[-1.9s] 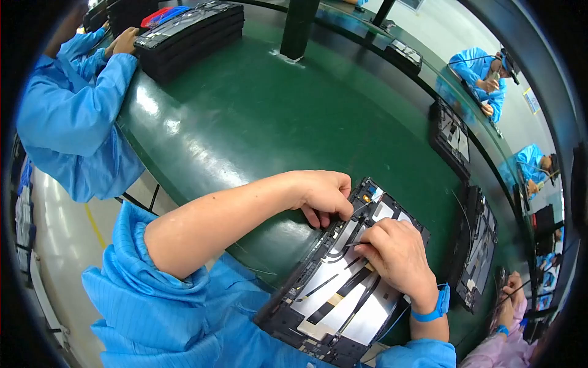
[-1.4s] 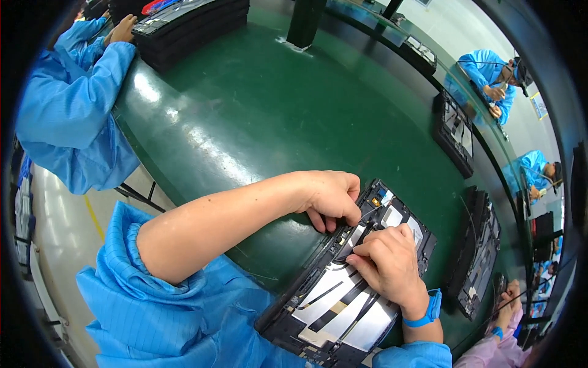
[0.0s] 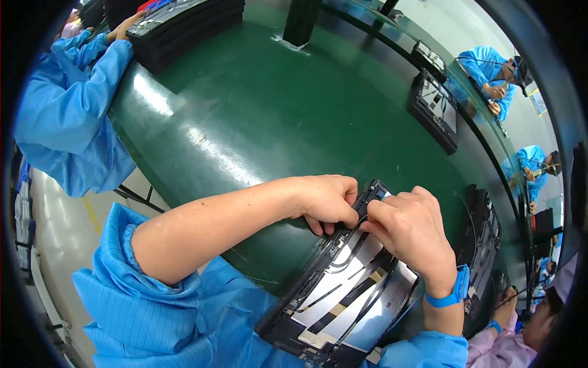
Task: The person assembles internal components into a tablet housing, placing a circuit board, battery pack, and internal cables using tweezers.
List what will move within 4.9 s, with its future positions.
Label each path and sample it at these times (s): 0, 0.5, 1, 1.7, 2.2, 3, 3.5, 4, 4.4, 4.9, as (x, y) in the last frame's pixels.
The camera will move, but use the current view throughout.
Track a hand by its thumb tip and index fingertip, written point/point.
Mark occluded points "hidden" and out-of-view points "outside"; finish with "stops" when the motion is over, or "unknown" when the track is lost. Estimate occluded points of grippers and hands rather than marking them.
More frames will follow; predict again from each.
open tablet housing: (347, 279) (347, 277) (351, 270) (359, 275) (362, 278) (349, 237) (240, 78) (239, 68) stops
open tablet housing: (481, 250) (481, 250) (481, 250) (481, 250) (481, 250) (481, 250) (481, 250) (481, 250) (472, 255) (467, 257)
black tweezers: hidden (389, 211) (397, 212) (377, 211) hidden hidden hidden hidden hidden hidden
left hand: (357, 227)/(347, 210) (354, 230)/(343, 212) (358, 230)/(348, 211) (339, 247)/(355, 230) (332, 246)/(348, 227) (264, 314)/(262, 248) (185, 137)/(170, 104) (404, 302)/(415, 277) (454, 285)/(437, 259) (436, 283)/(423, 268)
right hand: (367, 227)/(381, 223) (376, 222)/(380, 208) (378, 224)/(380, 225) (369, 222)/(374, 220) (364, 215)/(380, 193) (369, 290)/(370, 298) (275, 130)/(279, 146) (474, 281)/(473, 277) (466, 305)/(465, 302) (452, 320)/(451, 304)

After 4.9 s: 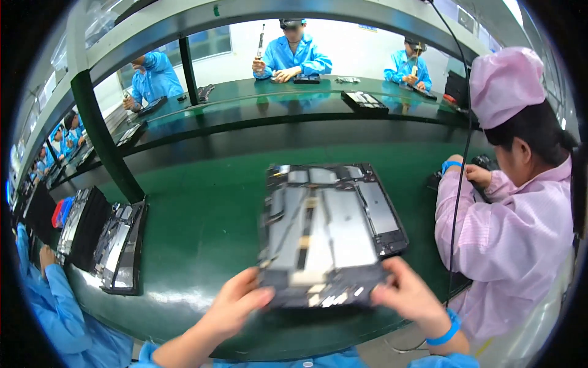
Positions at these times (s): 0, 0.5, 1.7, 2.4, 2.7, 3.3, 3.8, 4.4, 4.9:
open tablet housing: (319, 235) (247, 293) (236, 314) (262, 311) stops
left hand: (271, 289)/(271, 282) outside/(205, 337) (216, 346)/(210, 332) (228, 290)/(228, 288) (229, 295)/(227, 288) stops
right hand: (368, 289)/(378, 268) (299, 296)/(305, 273) (253, 257)/(252, 250) (250, 277)/(253, 270) (248, 279)/(248, 273) (246, 277)/(247, 271) stops

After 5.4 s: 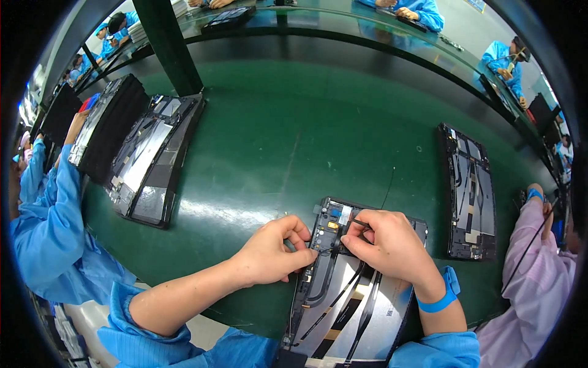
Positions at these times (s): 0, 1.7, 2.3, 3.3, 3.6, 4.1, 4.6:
open tablet housing: (355, 287) (358, 284) (351, 297) (344, 294) (346, 296) (353, 295) (358, 285)
black tweezers: (362, 224) (337, 259) (371, 244) (406, 236) (404, 241) (399, 259) (421, 264)
left hand: (315, 258)/(307, 242) (314, 247)/(355, 190) (345, 231)/(384, 200) (370, 284)/(338, 259) (368, 295)/(341, 261) (377, 298)/(373, 256) (385, 306)/(389, 269)
right hand: (349, 240)/(357, 235) (343, 265)/(351, 261) (366, 254)/(376, 249) (396, 247)/(402, 245) (395, 251)/(402, 250) (391, 266)/(400, 264) (405, 270)/(413, 268)

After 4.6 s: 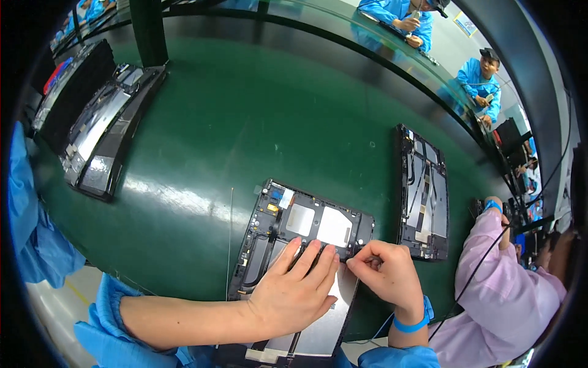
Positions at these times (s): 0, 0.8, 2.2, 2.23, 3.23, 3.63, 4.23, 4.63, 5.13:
open tablet housing: (299, 276) (294, 279) (293, 282) (292, 283) (299, 280) (294, 279) (297, 275) (297, 275) (293, 287)
black tweezers: (366, 259) (363, 251) (369, 230) (369, 229) (369, 222) (345, 217) (366, 257) hidden hidden
left hand: (327, 299)/(331, 262) (319, 297)/(334, 263) (335, 294)/(339, 248) (336, 295)/(340, 249) (331, 302)/(341, 258) stops
right hand: (348, 263)/(357, 262) (350, 263)/(358, 263) (352, 255)/(363, 245) (353, 255)/(364, 246) (355, 235)/(366, 232) (328, 232)/(343, 224) (359, 266)/(369, 265) stops

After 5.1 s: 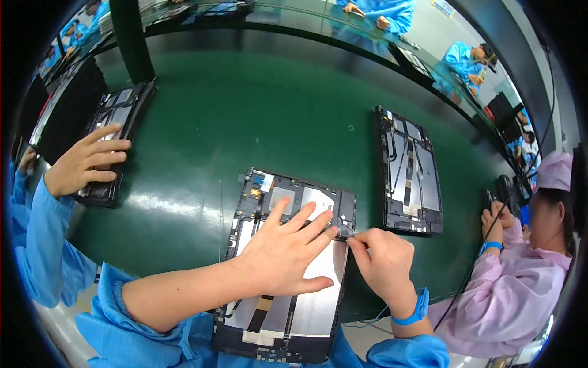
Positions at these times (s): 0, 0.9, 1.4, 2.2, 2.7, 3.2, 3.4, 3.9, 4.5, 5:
open tablet housing: (285, 265) (285, 260) (287, 277) (270, 288) (265, 288) (269, 280) (271, 278) (271, 277) stops
black tweezers: hidden hidden (370, 219) (228, 233) (230, 240) (251, 278) (255, 284) (247, 262) (250, 236) (250, 234)
left hand: (329, 276)/(328, 225) (328, 276)/(329, 224) (299, 256)/(294, 202) (243, 313)/(231, 293) (244, 315)/(229, 292) (237, 321)/(232, 301) (236, 321)/(230, 302) (238, 324)/(228, 303) stops
right hand: (351, 240)/(361, 242) (350, 240)/(350, 237) (370, 225)/(372, 217) (243, 256)/(245, 243) (230, 254)/(236, 241) (245, 288)/(237, 283) (250, 286)/(245, 284) (244, 271)/(243, 261) (244, 256)/(250, 247) (242, 257)/(252, 246)

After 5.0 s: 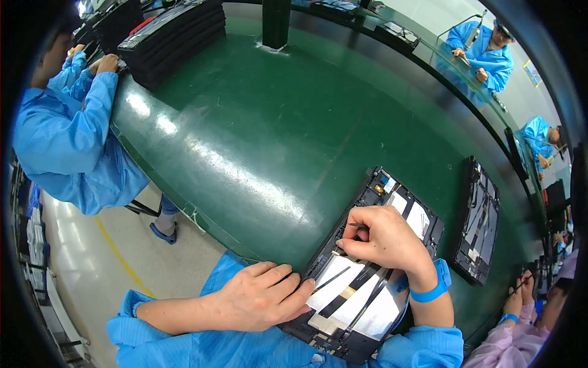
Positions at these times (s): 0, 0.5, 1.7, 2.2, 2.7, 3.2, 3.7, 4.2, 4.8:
open tablet housing: (367, 265) (367, 266) (371, 260) (372, 259) (372, 264) (371, 259) (366, 262) (366, 261) (352, 262)
black tweezers: (357, 225) (351, 229) (361, 228) (348, 228) (373, 215) (373, 191) (363, 187) hidden hidden
left hand: (304, 307)/(308, 285) (305, 306)/(308, 284) (319, 307)/(324, 258) (316, 306)/(323, 258) (318, 303)/(327, 256) (318, 304)/(324, 258) (349, 209)/(341, 195) (347, 208)/(340, 194) (356, 208)/(350, 193)
right hand: (341, 243)/(354, 237) (337, 253)/(348, 241) (344, 245)/(352, 239) (339, 246)/(352, 237) (362, 224)/(367, 217) (366, 202)/(371, 197) (357, 201)/(361, 197) (374, 187)/(386, 165) (358, 238)/(358, 230)

